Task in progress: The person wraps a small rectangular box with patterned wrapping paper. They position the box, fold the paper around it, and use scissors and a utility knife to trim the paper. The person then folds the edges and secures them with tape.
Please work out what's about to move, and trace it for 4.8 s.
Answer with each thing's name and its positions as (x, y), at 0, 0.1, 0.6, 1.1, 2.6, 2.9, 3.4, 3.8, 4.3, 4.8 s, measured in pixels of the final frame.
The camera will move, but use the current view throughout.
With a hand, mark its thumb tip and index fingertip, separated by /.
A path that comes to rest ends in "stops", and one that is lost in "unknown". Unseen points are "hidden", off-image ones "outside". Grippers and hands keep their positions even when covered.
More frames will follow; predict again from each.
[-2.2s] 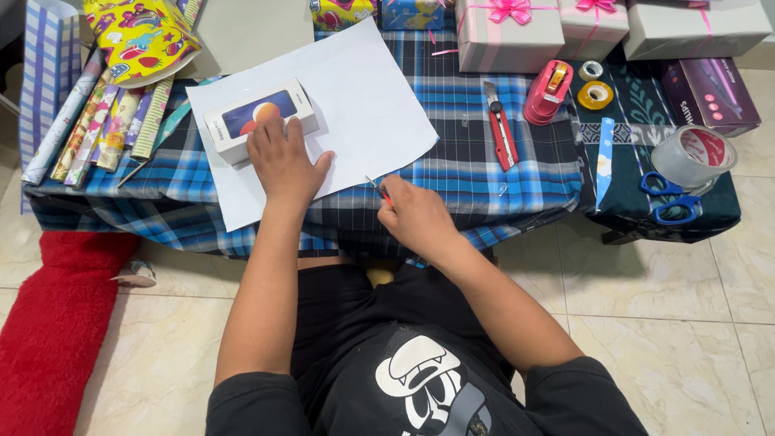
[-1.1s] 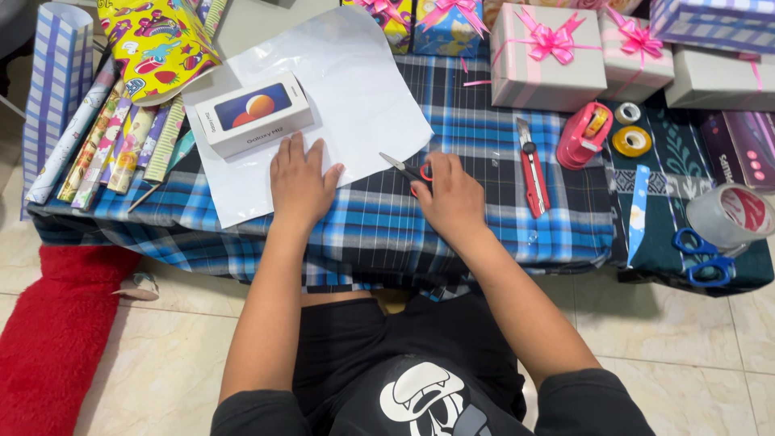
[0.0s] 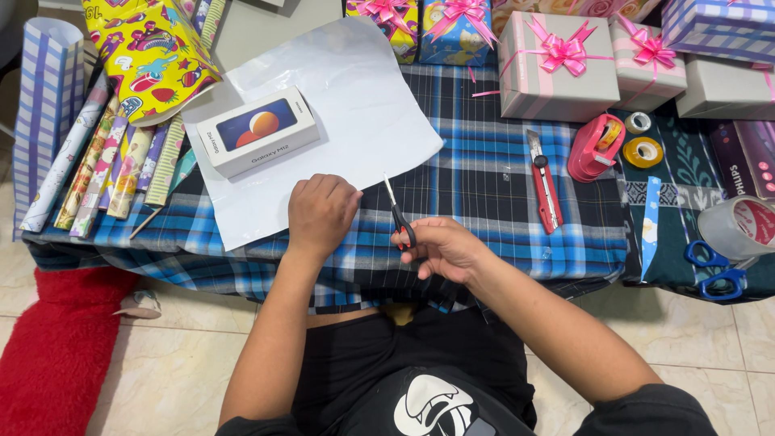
white Galaxy phone box: (259, 132) (259, 132) (259, 132) (255, 127) (502, 139) (500, 136) stops
blue moon-patterned wrapping paper sheet with white back: (317, 131) (317, 131) (316, 134) (312, 140) (336, 151) (326, 152) (313, 142) (309, 153) (307, 143) (307, 124)
scissors with red and black handles: (397, 214) (395, 215) (416, 207) (468, 148) hidden (462, 153) stops
left hand: (359, 193)/(351, 196) (357, 190)/(350, 194) (356, 193)/(349, 195) (331, 217)/(324, 215) (268, 193)/(280, 165) (251, 248)/(264, 218) (249, 234)/(251, 222) (238, 235)/(232, 207) (234, 223)/(237, 210) (233, 213)/(232, 212)
right hand: (401, 231)/(397, 238) (404, 230)/(395, 237) (420, 212)/(418, 225) (464, 166)/(492, 165) (508, 178)/(542, 139) (485, 185)/(480, 146) (442, 180)/(416, 163) (431, 166)/(413, 161) (426, 165)/(413, 157) (400, 117)/(398, 111)

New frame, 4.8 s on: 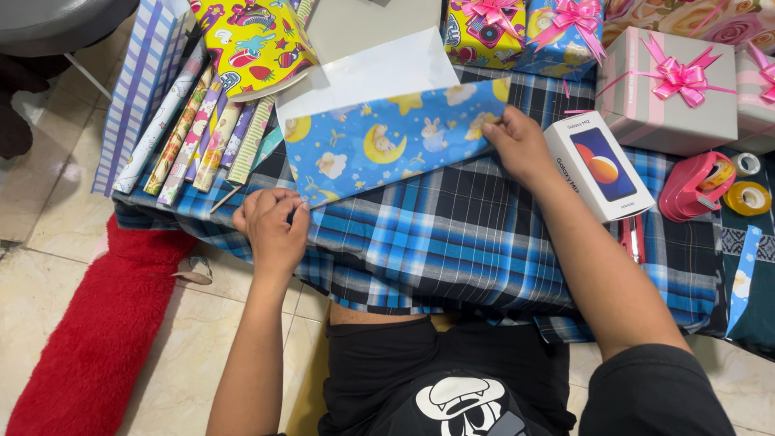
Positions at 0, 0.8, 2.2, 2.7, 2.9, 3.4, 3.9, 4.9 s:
blue moon-patterned wrapping paper sheet with white back: (387, 125) (369, 116) (368, 114) (368, 117) (369, 117) (373, 119) (375, 119) (368, 112)
left hand: (306, 208)/(304, 207) (300, 187)/(293, 193) (319, 185)/(322, 158) (374, 165)/(347, 134) (373, 165)/(346, 135) (373, 166)/(345, 136) (373, 168)/(345, 136) (373, 180)/(330, 144)
right hand: (485, 128)/(482, 121) (457, 109)/(471, 95) (452, 116)/(461, 97) (454, 114)/(466, 99) (452, 114)/(471, 99) (391, 210)/(381, 167) (446, 185)/(438, 148) (402, 196)/(392, 173)

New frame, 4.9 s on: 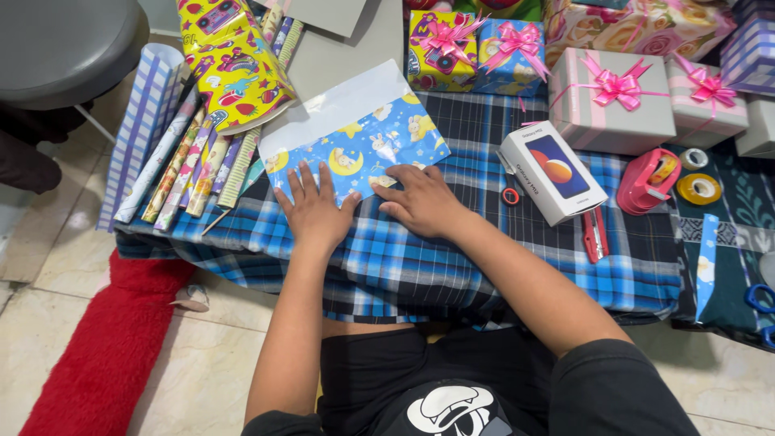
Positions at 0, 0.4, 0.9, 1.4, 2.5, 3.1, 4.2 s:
white Galaxy phone box: (553, 172) (553, 172) (553, 172) (553, 172) (553, 172) (563, 173) (430, 179)
blue moon-patterned wrapping paper sheet with white back: (351, 136) (353, 142) (355, 144) (362, 161) (351, 181) (393, 192) (418, 186)
left hand: (358, 196)/(319, 165) (315, 211)/(296, 183) (300, 226)/(292, 197) (280, 220)/(265, 190) (398, 241)/(383, 209) (463, 243)/(447, 208) (377, 194)/(362, 176)
right hand: (383, 208)/(374, 188) (423, 184)/(414, 173) (438, 173)/(433, 165) (450, 178)/(449, 163) (477, 174)/(482, 152) (558, 198)/(602, 151) (425, 195)/(464, 153)

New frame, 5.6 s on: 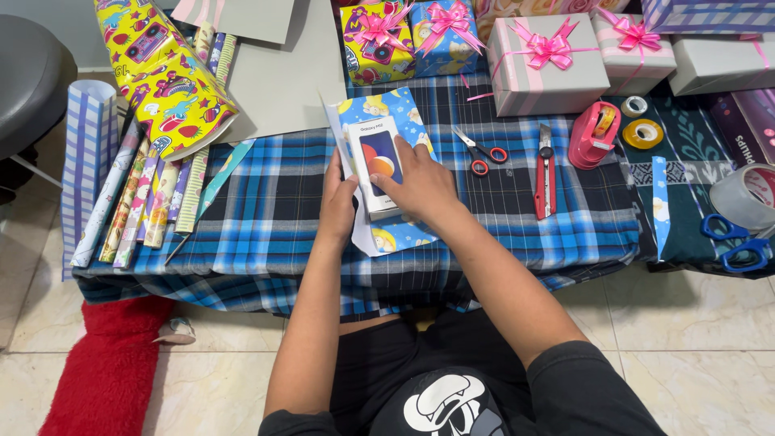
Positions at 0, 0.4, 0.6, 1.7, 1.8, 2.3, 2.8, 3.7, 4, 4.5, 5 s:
white Galaxy phone box: (379, 165) (384, 162) (386, 163) (387, 160) (387, 160) (387, 160) (387, 160) (387, 160) (387, 160) (387, 160) (343, 172)
blue moon-patterned wrapping paper sheet with white back: (383, 172) (390, 171) (391, 172) (399, 172) (399, 172) (390, 171) (388, 172) (375, 170) (369, 167) (362, 178) (362, 178)
left hand: (354, 178)/(345, 144) (341, 164)/(354, 143) (348, 164)/(363, 142) (389, 182)/(369, 151) (390, 181)/(371, 150) (389, 182)/(371, 150) (393, 171)/(378, 148) (365, 175)/(360, 144) (375, 175)/(355, 135) (305, 193)/(295, 150) (356, 210)/(345, 167)
right hand: (374, 181)/(403, 138) (378, 178)/(405, 134) (379, 177)/(402, 135) (427, 153)/(435, 132) (429, 167)/(443, 142) (410, 159)/(409, 139) (395, 168)/(398, 139) (390, 163)/(386, 140) (381, 164)/(381, 140) (416, 156)/(410, 126) (432, 169)/(433, 150)

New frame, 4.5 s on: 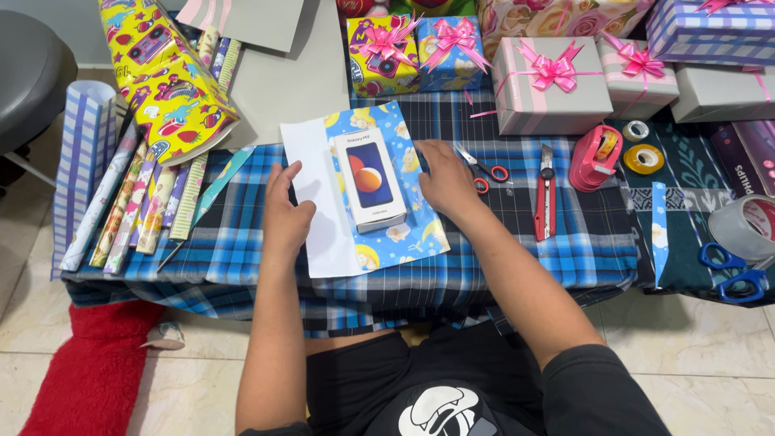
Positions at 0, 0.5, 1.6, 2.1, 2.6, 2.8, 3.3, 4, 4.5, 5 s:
white Galaxy phone box: (371, 179) (350, 195) (288, 201) (288, 201) (292, 203) (287, 207) (338, 171) (362, 169) stops
left hand: (308, 206)/(300, 163) (359, 225)/(350, 181) (268, 175)/(242, 159) (254, 169)/(248, 161) (256, 173)/(254, 174) (262, 171)/(253, 171) (295, 179)/(284, 156) (319, 188)/(305, 172) (325, 194)/(308, 174) (323, 194)/(307, 176)
right hand: (421, 172)/(416, 142) (437, 186)/(439, 167) (341, 239)/(339, 195) (340, 227)/(333, 193) (319, 250)/(332, 191) (321, 253)/(328, 190) (384, 163)/(394, 129) (412, 163)/(418, 152) (416, 158)/(418, 144) (417, 159)/(420, 144)

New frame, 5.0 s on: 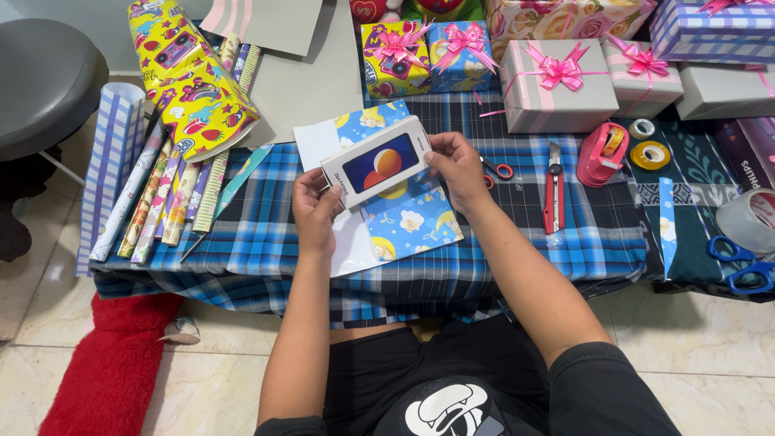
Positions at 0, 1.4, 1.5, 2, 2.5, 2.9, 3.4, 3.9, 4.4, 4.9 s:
white Galaxy phone box: (377, 163) (262, 178) (266, 176) (253, 187) stops
scissors with red and black handles: (490, 170) (485, 168) (484, 168) (479, 180) (488, 227) (485, 249) stops
left hand: (337, 187)/(321, 171) (228, 198)/(207, 191) (250, 197)/(216, 186) (437, 252)/(416, 207) (433, 244)/(414, 211) (425, 232)/(412, 215) (434, 231)/(416, 214) (450, 215)/(432, 185) unknown
right hand: (428, 154)/(430, 141) (488, 174)/(500, 167) (495, 180)/(505, 173) (482, 196)/(500, 189) (493, 244)/(512, 234) (491, 273)/(512, 252) (486, 270)/(507, 252) stops

